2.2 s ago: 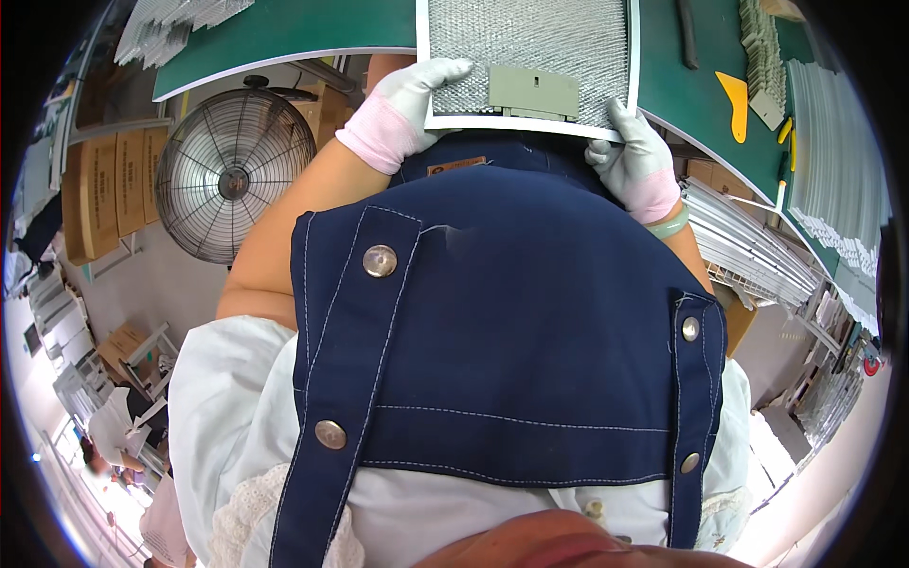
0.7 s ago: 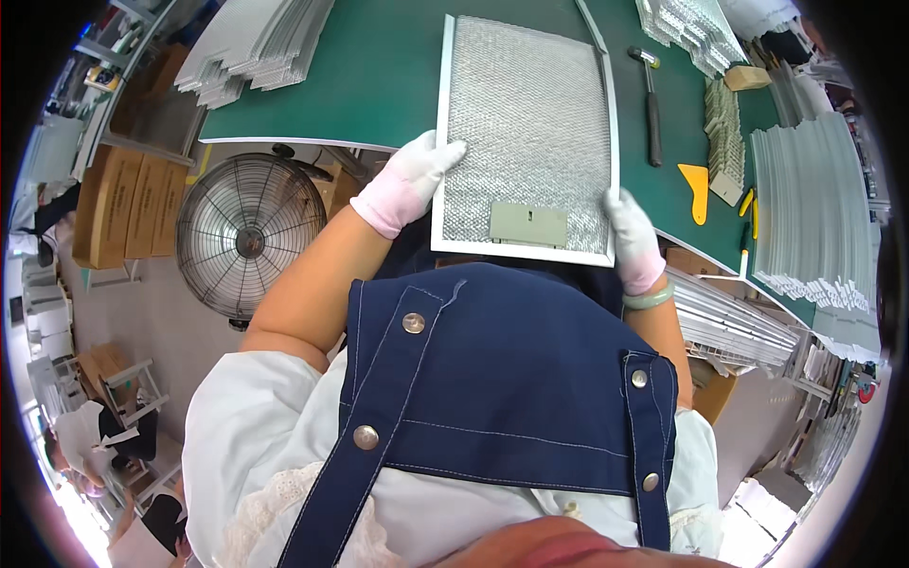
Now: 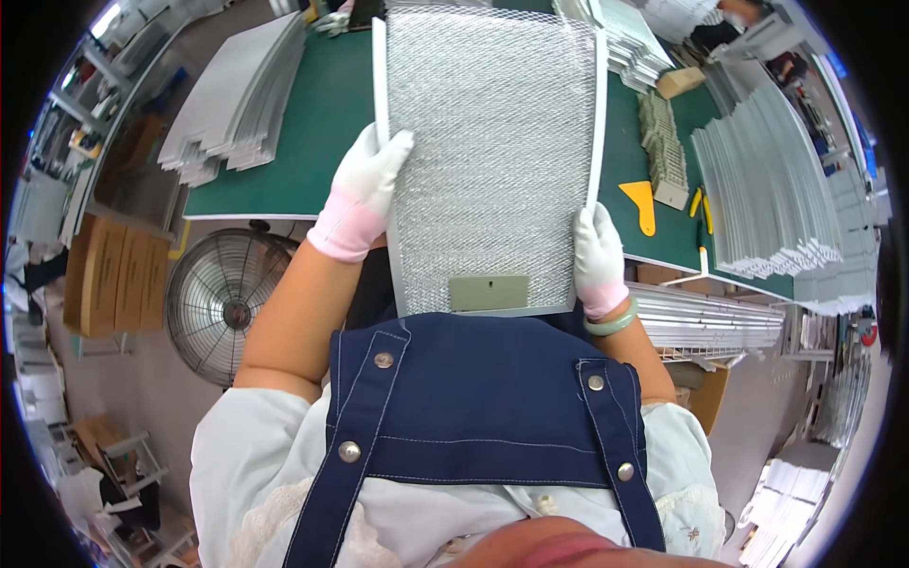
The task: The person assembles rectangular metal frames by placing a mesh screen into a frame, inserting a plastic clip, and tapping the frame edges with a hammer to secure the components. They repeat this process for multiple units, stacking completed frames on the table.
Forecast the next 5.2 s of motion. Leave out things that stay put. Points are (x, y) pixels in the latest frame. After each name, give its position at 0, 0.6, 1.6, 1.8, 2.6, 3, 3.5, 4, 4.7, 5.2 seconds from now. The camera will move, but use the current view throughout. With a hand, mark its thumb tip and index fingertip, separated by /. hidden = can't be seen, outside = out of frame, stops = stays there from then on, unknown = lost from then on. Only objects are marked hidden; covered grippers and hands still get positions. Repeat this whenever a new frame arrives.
framed metal mesh filter with clip: (490, 159) (510, 151) (504, 117) (503, 124) (516, 258) (504, 249) (500, 248) (479, 256) (487, 240) (543, 86)
left hand: (410, 131)/(412, 124) (413, 95)/(424, 83) outside (387, 2)/outside (546, 170)/(565, 121) (531, 172)/(513, 155) (497, 157)/(485, 142) (459, 173)/(440, 160) (419, 159)/(414, 82) (417, 49)/(415, 20)
right hand: (576, 210)/(568, 212) (617, 176)/(602, 165) (603, 201)/(600, 177) (612, 202)/(609, 168) (579, 192)/(572, 181) (593, 183)/(620, 184) (581, 178)/(608, 184) (511, 165)/(540, 166) (539, 170)/(555, 174) (652, 98)/(636, 88)

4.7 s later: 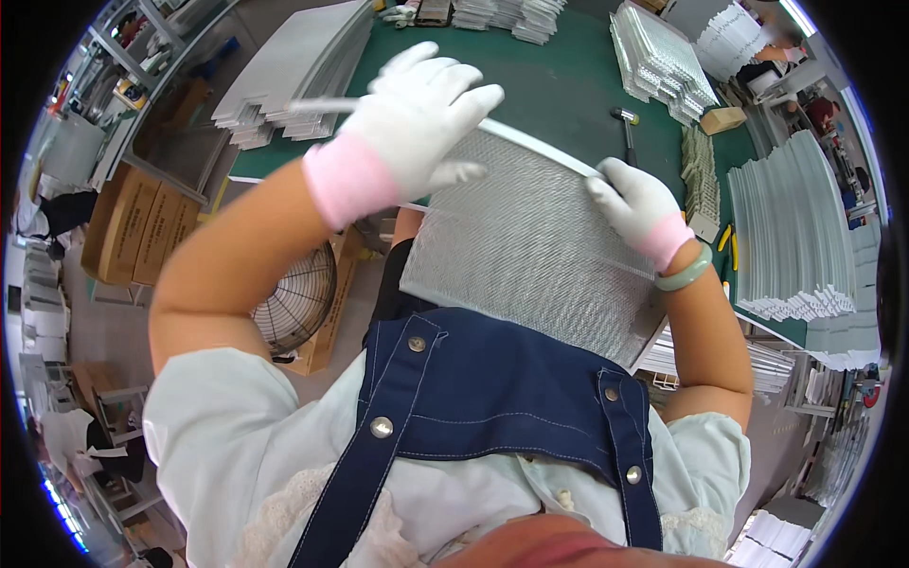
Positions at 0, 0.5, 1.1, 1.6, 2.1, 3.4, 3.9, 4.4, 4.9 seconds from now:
framed metal mesh filter with clip: (533, 241) (606, 106) (622, 126) (621, 127) (620, 116) (612, 91) (616, 87) (573, 180) (571, 175)
left hand: (489, 154)/(495, 83) (503, 53)/(501, 27) (502, 183)/(503, 169) (508, 176)/(512, 161) (499, 181)/(509, 160) outside outside (552, 63)/(559, 63) (527, 37)/(495, 5)
right hand: (589, 182)/(602, 188) (698, 130)/(684, 119) (588, 221)/(590, 201) (587, 217)/(595, 197) (586, 221)/(594, 194) (709, 67)/(753, 47) (707, 66)/(709, 41) (657, 105)/(648, 86) (656, 104)/(649, 86)

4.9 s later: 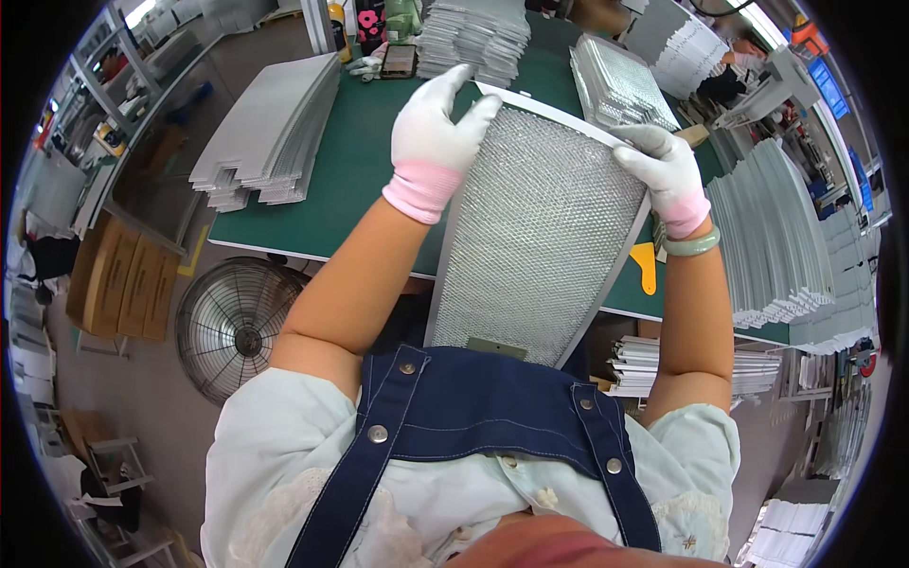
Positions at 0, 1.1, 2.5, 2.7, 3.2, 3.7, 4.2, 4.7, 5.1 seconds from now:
framed metal mesh filter with clip: (537, 234) (532, 233) (509, 255) (503, 266) (647, 160) (530, 164) (551, 159) (544, 163) (540, 159)
black-handled mallet with yellow tip: (611, 237) (611, 237) (611, 237) (611, 237) (611, 237) (611, 237) (642, 189) (668, 252) (707, 226)
left hand: (489, 99)/(457, 67) (486, 125)/(473, 84) (483, 154)/(456, 111) (476, 154)/(449, 108) (618, 112)/(650, 47) (615, 259)/(610, 219) (611, 264)/(606, 220) (610, 261)/(602, 224) (608, 260)/(597, 224)
right hand: (616, 153)/(610, 134) (625, 161)/(616, 141) (512, 147)/(530, 130) (504, 151)/(518, 135) (707, 145)/(707, 121) (615, 231)/(608, 212) (625, 213)/(626, 211) (699, 269)/(702, 266) (702, 269)/(710, 265)

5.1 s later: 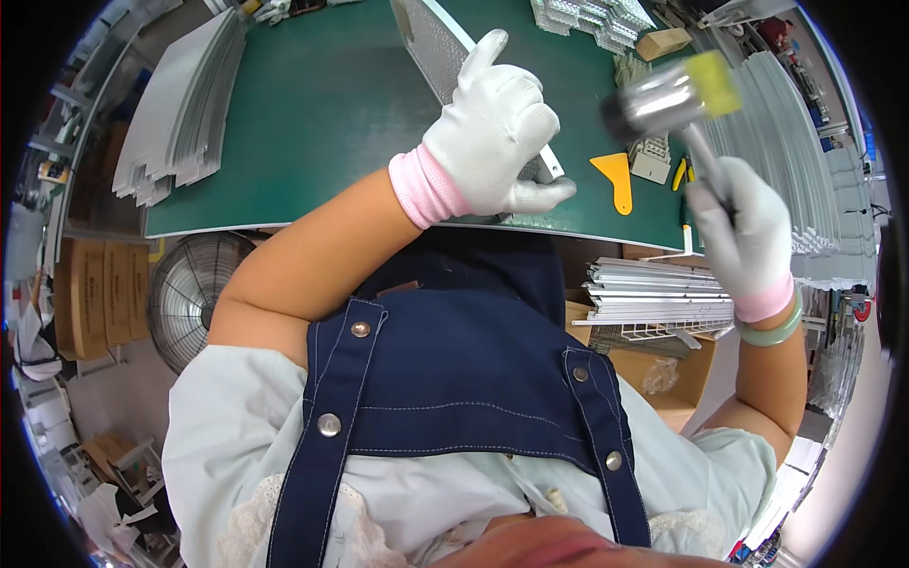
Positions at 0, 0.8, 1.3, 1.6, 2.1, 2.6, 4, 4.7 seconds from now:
framed metal mesh filter with clip: (447, 64) (474, 41) (485, 60) (487, 61) (485, 53) (488, 51) (418, 178) (582, 248)
black-handled mallet with yellow tip: (696, 142) (593, 202) stops
hanging power screwdriver with gray screw feeder: hidden hidden (657, 44) (643, 48) (626, 45) (612, 54) (709, 48) (694, 103)
left hand: (557, 183)/(536, 138) (553, 183)/(558, 138) (590, 180)/(597, 138) (593, 165)/(605, 125) (593, 169)/(604, 121) (596, 173)/(599, 129) (377, 93)/(353, 92) (506, 223)/(511, 202)

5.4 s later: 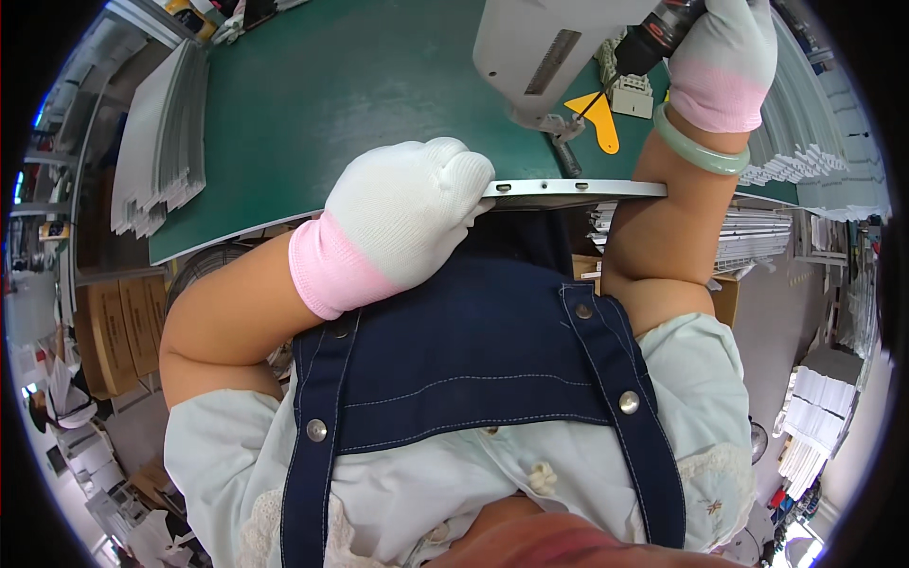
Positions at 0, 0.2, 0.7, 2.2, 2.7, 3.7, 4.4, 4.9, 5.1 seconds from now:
framed metal mesh filter with clip: (547, 196) (547, 178) (529, 154) (521, 164) (517, 151) (326, 87) (334, 78) (379, 124) (382, 125)
black-handled mallet with yellow tip: (564, 153) (564, 153) (564, 153) (564, 153) (564, 153) (525, 97) outside (467, 21) (460, 21)
hanging power screwdriver with gray screw feeder: (561, 43) (576, 31) outside outside outside hidden hidden hidden hidden
left hand: (466, 206)/(471, 186) (467, 171)/(473, 148) (503, 120)/(499, 96) (507, 126)/(495, 98) (484, 125)/(467, 101) (242, 170)/(234, 155) (253, 167)/(247, 153) (410, 209)/(435, 166) (412, 205)/(437, 166)

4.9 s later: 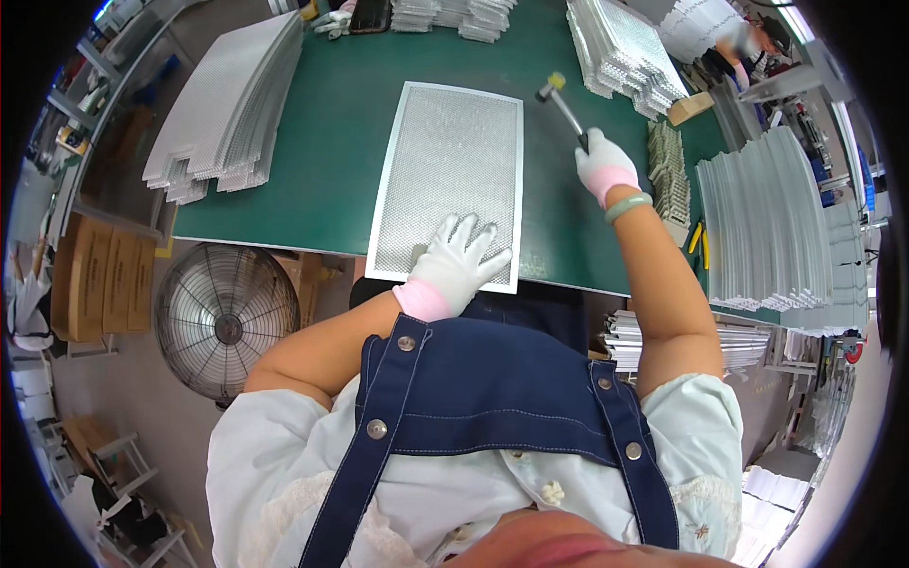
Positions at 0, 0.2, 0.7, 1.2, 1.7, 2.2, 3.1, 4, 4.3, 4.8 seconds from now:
framed metal mesh filter with clip: (452, 185) (454, 186) (465, 182) (571, 169) (843, 241) (830, 229) (829, 242) (782, 219) stops
black-handled mallet with yellow tip: (574, 125) (562, 120) (590, 147) stops
left hand: (472, 281)/(509, 250) (475, 278)/(510, 250) (411, 192)/(385, 186) (538, 302)/(551, 266) (546, 275)/(554, 224) (525, 263)/(527, 219) (509, 249)/(513, 211) (372, 165)/(356, 115) (172, 159)/(146, 148) (156, 120)/(148, 120)
right hand: (580, 153)/(590, 148) (572, 145)/(581, 137) (539, 263)/(534, 262) (722, 340)/(721, 325) (846, 296)/(846, 287) (841, 279)/(839, 273) (826, 295)/(837, 291) (827, 276)/(844, 295) (549, 263)/(550, 236) (543, 255)/(550, 230)

